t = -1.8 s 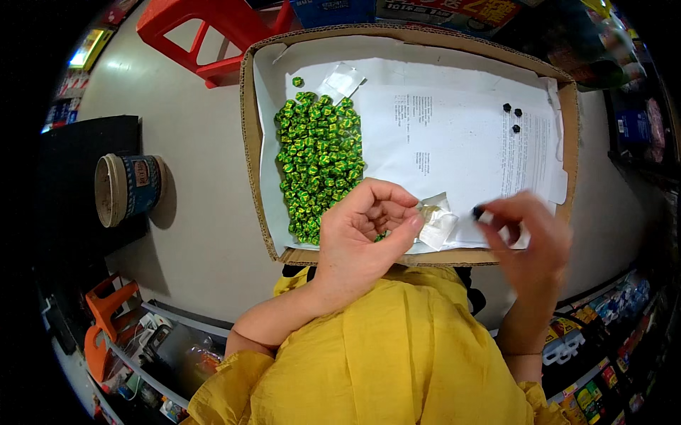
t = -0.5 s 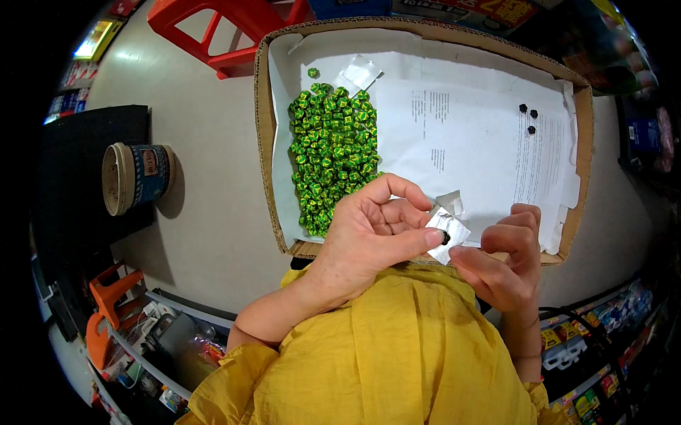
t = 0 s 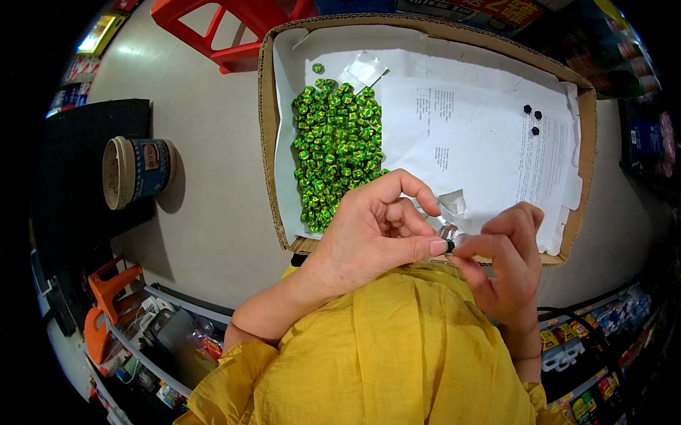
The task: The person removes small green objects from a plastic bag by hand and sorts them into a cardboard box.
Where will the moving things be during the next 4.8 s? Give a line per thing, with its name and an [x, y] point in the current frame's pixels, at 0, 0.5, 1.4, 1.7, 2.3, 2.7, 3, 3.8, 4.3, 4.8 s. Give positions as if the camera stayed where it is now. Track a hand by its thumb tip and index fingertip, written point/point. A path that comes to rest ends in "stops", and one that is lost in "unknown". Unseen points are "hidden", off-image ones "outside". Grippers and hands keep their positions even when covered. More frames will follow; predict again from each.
small dark candy-like piece: [449, 245] [448, 248] [441, 256] [439, 256] [447, 242] [455, 240] [451, 243] [440, 246] [443, 225] [439, 239]
green and silver foil wrapper: [450, 239] [448, 245] [441, 256] [443, 256] [451, 241] [457, 239] [451, 243] [438, 246] [443, 221] [440, 236]
left hand: [439, 247]/[430, 210] [444, 266]/[444, 222] [434, 268]/[436, 228] [433, 262]/[436, 227] [436, 252]/[431, 221] [441, 254]/[433, 220] [438, 256]/[431, 219] [429, 246]/[426, 214] [430, 241]/[414, 197] [425, 255]/[429, 220]
right hand: [461, 263]/[466, 252] [453, 257]/[467, 243] [451, 264]/[455, 247] [461, 280]/[454, 270] [461, 265]/[474, 254] [452, 249]/[462, 233] [450, 255]/[463, 240] [452, 260]/[454, 236] [446, 240]/[453, 226] [442, 252]/[444, 233]

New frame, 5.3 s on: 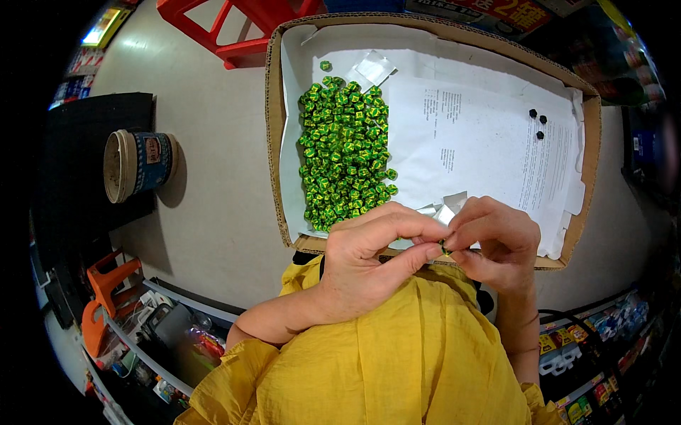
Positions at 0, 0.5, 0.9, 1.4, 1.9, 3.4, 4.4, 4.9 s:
small dark candy-like piece: [444, 248] [453, 257] [454, 254] [444, 243] [443, 234] [441, 253] [438, 243] [449, 249]
green and silver foil wrapper: [444, 248] [453, 257] [454, 254] [444, 243] [443, 234] [441, 253] [438, 243] [449, 249]
left hand: [431, 248]/[443, 228] [438, 261]/[437, 247] [437, 259]/[442, 245] [435, 258]/[441, 230] [439, 238]/[436, 225] [432, 263]/[429, 220] [436, 257]/[429, 201] [441, 269]/[437, 197]
right hand: [452, 258]/[453, 244] [443, 262]/[454, 250] [444, 257]/[460, 247] [455, 227]/[453, 236] [438, 238]/[449, 226] [435, 258]/[454, 242] [419, 246]/[451, 233] [435, 254]/[457, 238]

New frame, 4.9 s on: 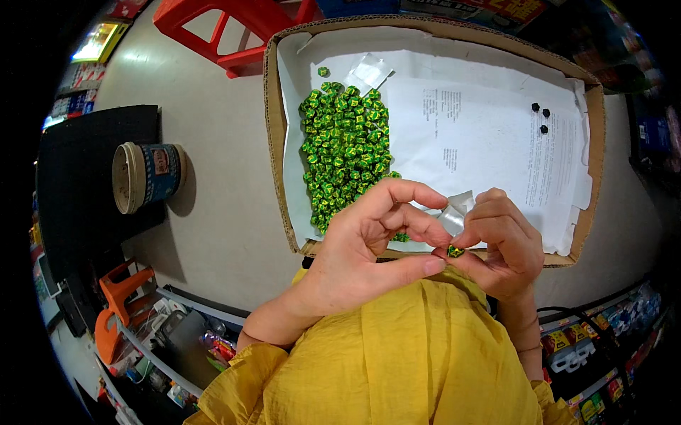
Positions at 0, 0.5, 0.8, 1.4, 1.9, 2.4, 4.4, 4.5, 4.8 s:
small dark candy-like piece: [453, 251] [438, 247] [428, 235] hidden hidden hidden hidden hidden hidden
green and silver foil wrapper: [453, 251] [438, 247] [428, 235] hidden hidden hidden hidden hidden hidden
small dark candy-like piece: [544, 130] [544, 130] [544, 130] [544, 130] [544, 130] [544, 130] [451, 216] [451, 215] [455, 221]
green and silver foil wrapper: hidden hidden hidden [435, 219] [439, 224] [437, 213] [456, 216] stops
left hand: [445, 272]/[438, 199] [428, 251]/[428, 235] [424, 242]/[416, 223] [394, 225]/[404, 209] [434, 217]/[432, 205] [427, 212]/[420, 195] [444, 218]/[452, 183] [444, 219]/[452, 181] [443, 227]/[446, 187]
right hand: [440, 256]/[460, 240] [437, 253]/[450, 243] [426, 245]/[442, 227] [454, 223]/[454, 209] [453, 234]/[456, 222] [469, 222]/[486, 226] [455, 234]/[470, 211] [457, 235]/[476, 212] [461, 227]/[471, 215]

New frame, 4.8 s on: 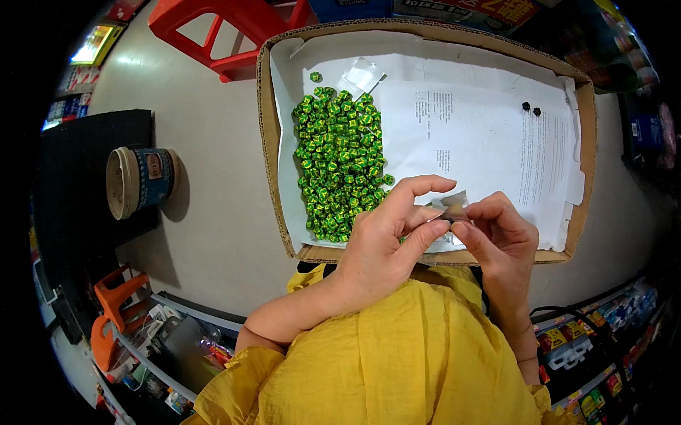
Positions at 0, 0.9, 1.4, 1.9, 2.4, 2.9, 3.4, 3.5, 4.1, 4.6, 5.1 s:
small dark candy-like piece: [449, 221] [448, 228] [443, 233] [440, 231] [446, 243] [450, 252] [451, 262] [448, 261] [442, 262] [433, 254] [442, 260]
green and silver foil wrapper: [450, 216] [446, 223] [448, 221] [446, 230] [452, 237] [452, 246] [453, 257] [449, 258] [435, 258] [428, 254] [446, 259]
left hand: [437, 227]/[439, 188] [433, 222]/[433, 190] [436, 234]/[434, 201] [435, 232]/[425, 199] [440, 245]/[429, 211] [441, 258]/[436, 224] [443, 270]/[446, 243] [443, 272]/[446, 244] [433, 276]/[440, 227] [438, 269]/[436, 226] [436, 269]/[445, 234]
right hand: [455, 227]/[464, 215] [456, 225]/[466, 231] [452, 236]/[465, 237] [462, 241]/[475, 231] [449, 258]/[458, 257] [451, 268]/[465, 255] [451, 268]/[467, 258] [452, 267]/[467, 260] [450, 266]/[455, 251] [456, 276]/[453, 260] [469, 288]/[462, 275]

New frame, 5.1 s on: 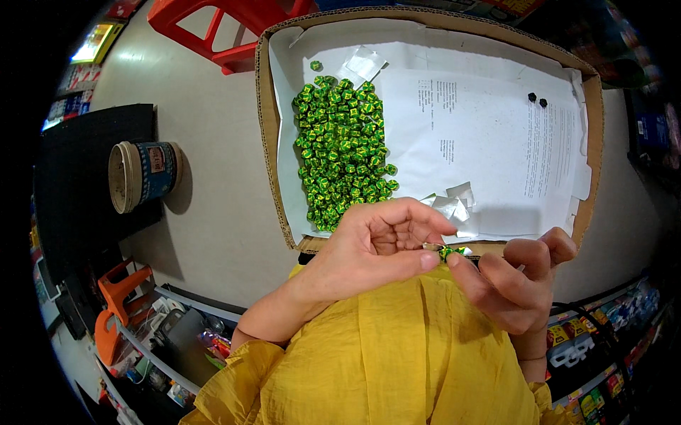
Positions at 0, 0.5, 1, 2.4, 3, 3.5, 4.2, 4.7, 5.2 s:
small dark candy-like piece: [446, 253] [453, 240] [450, 233] [454, 230] [451, 226] [449, 228] [451, 243] [443, 244] [450, 241]
green and silver foil wrapper: [449, 252] [454, 239] [450, 233] [454, 230] [450, 224] [452, 225] [451, 243] [443, 244] [452, 241]
left hand: [439, 262]/[449, 226] [436, 247]/[432, 215] [438, 238]/[430, 204] [441, 237]/[427, 195] [437, 239]/[420, 181] [436, 243]/[433, 215] [433, 249]/[435, 232] [428, 251]/[429, 235] [427, 251]/[430, 233]
right hand: [472, 282]/[465, 269] [465, 243]/[466, 238] [459, 237]/[464, 236] [457, 236]/[465, 221] [454, 235]/[465, 223] [457, 235]/[463, 218] [459, 248]/[467, 233] [456, 246]/[460, 234] [451, 250]/[456, 222]

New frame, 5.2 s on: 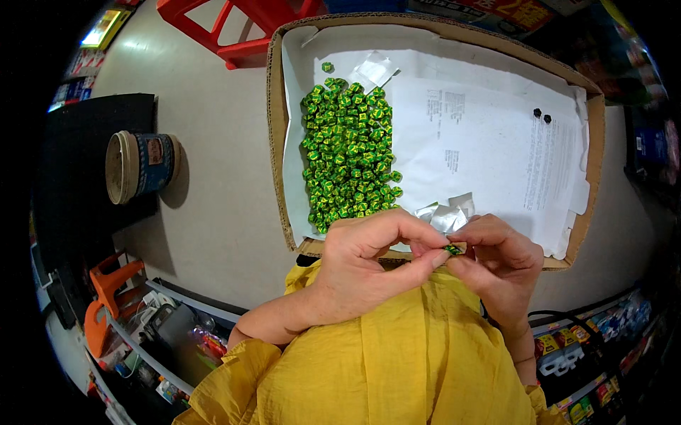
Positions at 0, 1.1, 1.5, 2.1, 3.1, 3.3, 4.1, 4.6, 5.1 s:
small dark candy-like piece: [452, 250] [454, 260] [454, 279] [450, 257] [440, 253] [437, 257] [443, 255] [442, 268] [440, 254]
green and silver foil wrapper: [454, 250] [454, 260] [454, 279] [450, 257] [440, 253] [437, 257] [443, 255] [442, 268] [440, 254]
left hand: [429, 258]/[433, 241] [436, 261]/[446, 246] [443, 285]/[447, 267] [436, 246]/[437, 238] [430, 245]/[429, 238] [425, 254]/[426, 249] [435, 257]/[423, 214] [436, 271]/[420, 229] [431, 254]/[420, 209]
right hand: [453, 259]/[459, 231] [457, 271]/[460, 272] [456, 281]/[465, 275] [444, 267]/[453, 249] [441, 261]/[449, 240] [434, 266]/[447, 254] [438, 261]/[447, 244] [447, 277]/[449, 257] [441, 258]/[441, 236]

